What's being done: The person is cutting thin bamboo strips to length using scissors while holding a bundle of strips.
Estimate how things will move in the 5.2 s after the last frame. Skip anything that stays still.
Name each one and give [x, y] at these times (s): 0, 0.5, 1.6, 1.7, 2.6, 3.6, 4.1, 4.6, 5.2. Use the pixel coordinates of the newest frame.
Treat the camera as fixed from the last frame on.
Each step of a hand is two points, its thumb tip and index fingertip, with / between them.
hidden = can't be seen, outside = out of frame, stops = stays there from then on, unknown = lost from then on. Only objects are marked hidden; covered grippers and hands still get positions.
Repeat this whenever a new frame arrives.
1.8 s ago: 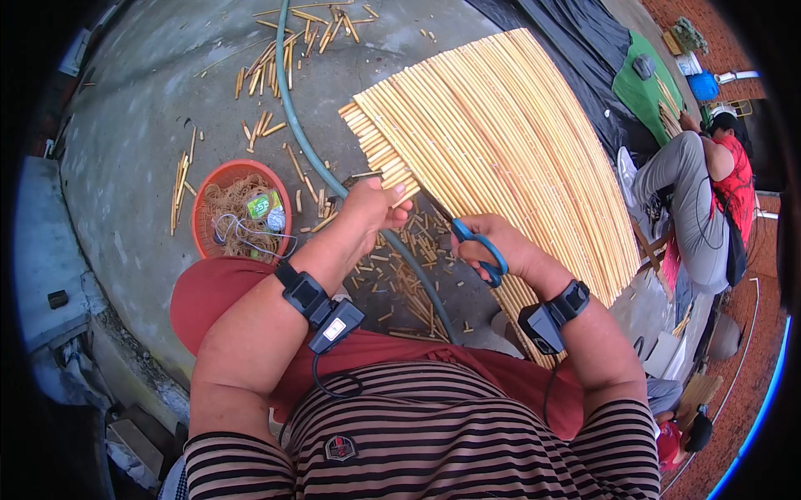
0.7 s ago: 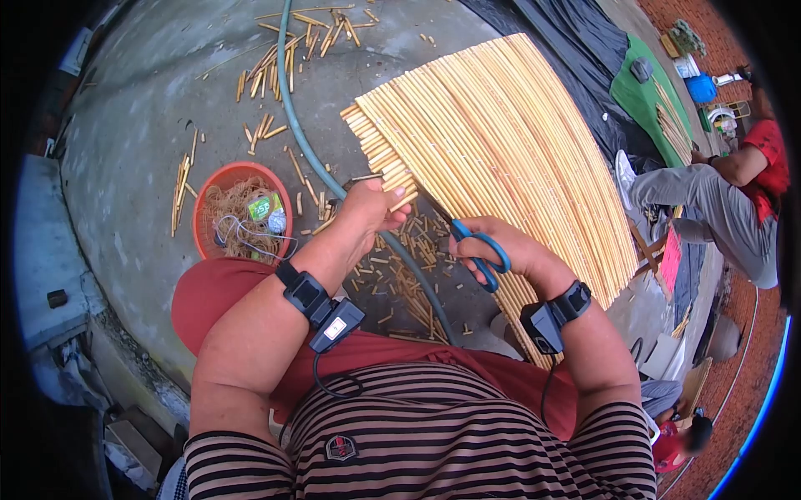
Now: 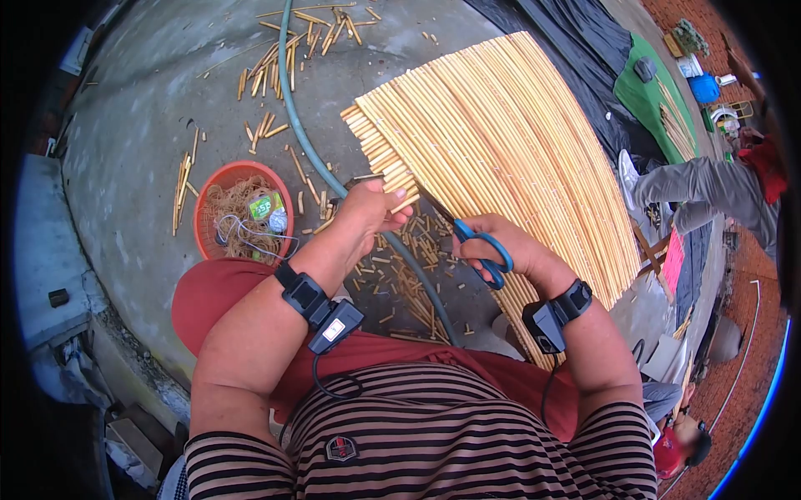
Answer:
blue-handled scissors: [466, 234] [469, 236] [472, 241] [474, 242] [467, 251] [462, 234] [465, 243] [454, 232] [456, 243]
left hand: [403, 190]/[405, 194] [404, 182]/[400, 189] [402, 183]/[399, 192] [402, 184]/[400, 192] [402, 184]/[400, 192] [403, 186]/[402, 194] [398, 180]/[400, 188] [398, 180]/[400, 190] [396, 170]/[394, 182]
right hand: [459, 251]/[461, 254] [467, 254]/[466, 255] [469, 259]/[467, 260] [473, 260]/[469, 262] [464, 269]/[465, 271] [458, 251]/[458, 252] [459, 262]/[459, 263] [446, 249]/[448, 251] [449, 264]/[449, 264]

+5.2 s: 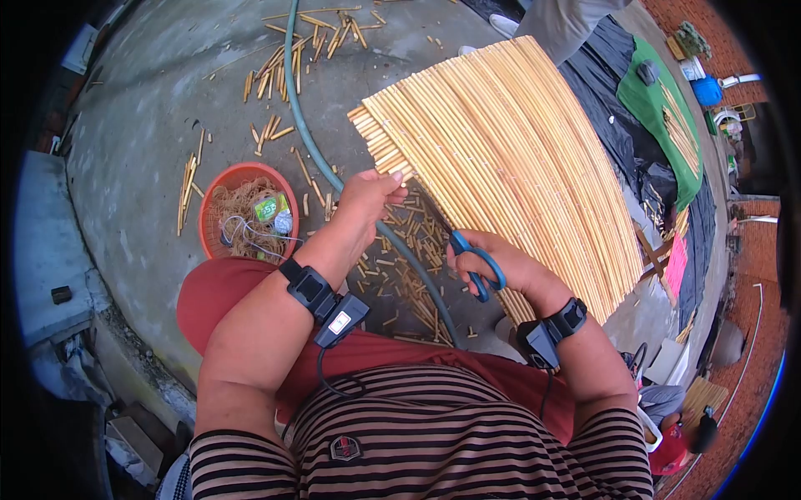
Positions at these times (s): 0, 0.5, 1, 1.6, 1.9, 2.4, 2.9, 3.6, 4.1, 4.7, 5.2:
blue-handled scissors: [461, 244] [456, 233] [458, 262] [529, 299] [550, 326] [481, 373] [459, 347] [494, 335] [494, 316] [515, 223] [506, 229]
left hand: [402, 172]/[399, 183] [400, 174]/[397, 186] [403, 176]/[399, 186] [407, 180]/[403, 189] [423, 195]/[420, 208] [435, 206]/[414, 228] [419, 194]/[415, 196] [418, 181]/[427, 188] [423, 184]/[429, 187] [432, 196]/[431, 202] [430, 198]/[428, 202]
right hand: [454, 264]/[454, 264] [449, 251]/[450, 253] [453, 280]/[455, 280] [513, 300]/[521, 296] [532, 326]/[543, 318] [472, 378]/[486, 355] [463, 357]/[461, 338] [509, 335]/[500, 322] [505, 320]/[503, 304] [506, 244]/[511, 245] [497, 246]/[505, 248]

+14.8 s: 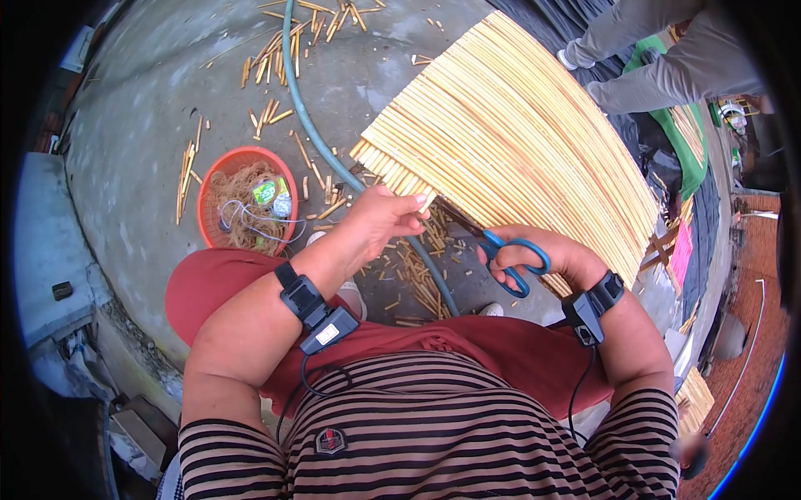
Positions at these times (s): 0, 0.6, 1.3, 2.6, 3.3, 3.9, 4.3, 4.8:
right hand: [497, 266]/[489, 262] [498, 265]/[490, 262] [493, 258]/[487, 258] [493, 259]/[496, 256] [490, 256]/[489, 256] [496, 257]/[491, 257] [512, 266]/[505, 261] [493, 251]/[490, 251]

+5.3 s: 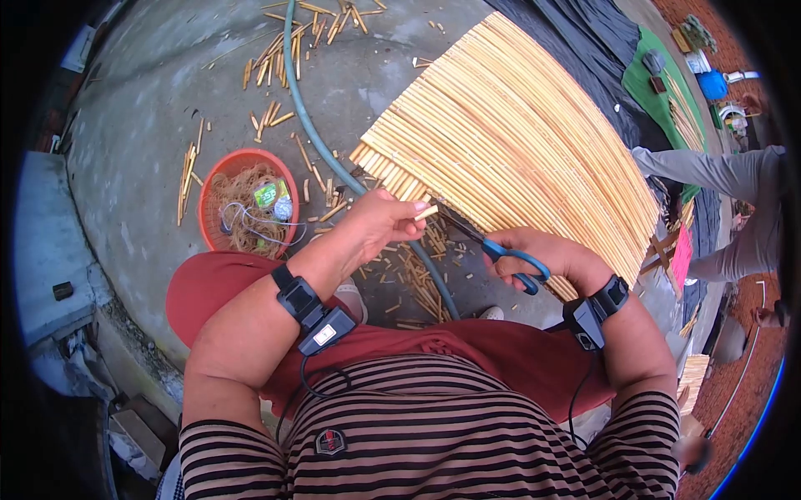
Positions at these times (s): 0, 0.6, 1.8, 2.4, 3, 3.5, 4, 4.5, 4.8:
blue-handled scissors: [494, 250] [492, 234] [492, 239] [496, 240] [492, 229] [496, 238] stops
right hand: [497, 270]/[493, 269] [490, 256]/[489, 253] [490, 259]/[491, 254] [500, 261]/[492, 257] [494, 252]/[495, 251] [495, 261]/[496, 256] [494, 258]/[492, 258] [488, 257]/[489, 256] [490, 258]/[496, 253]

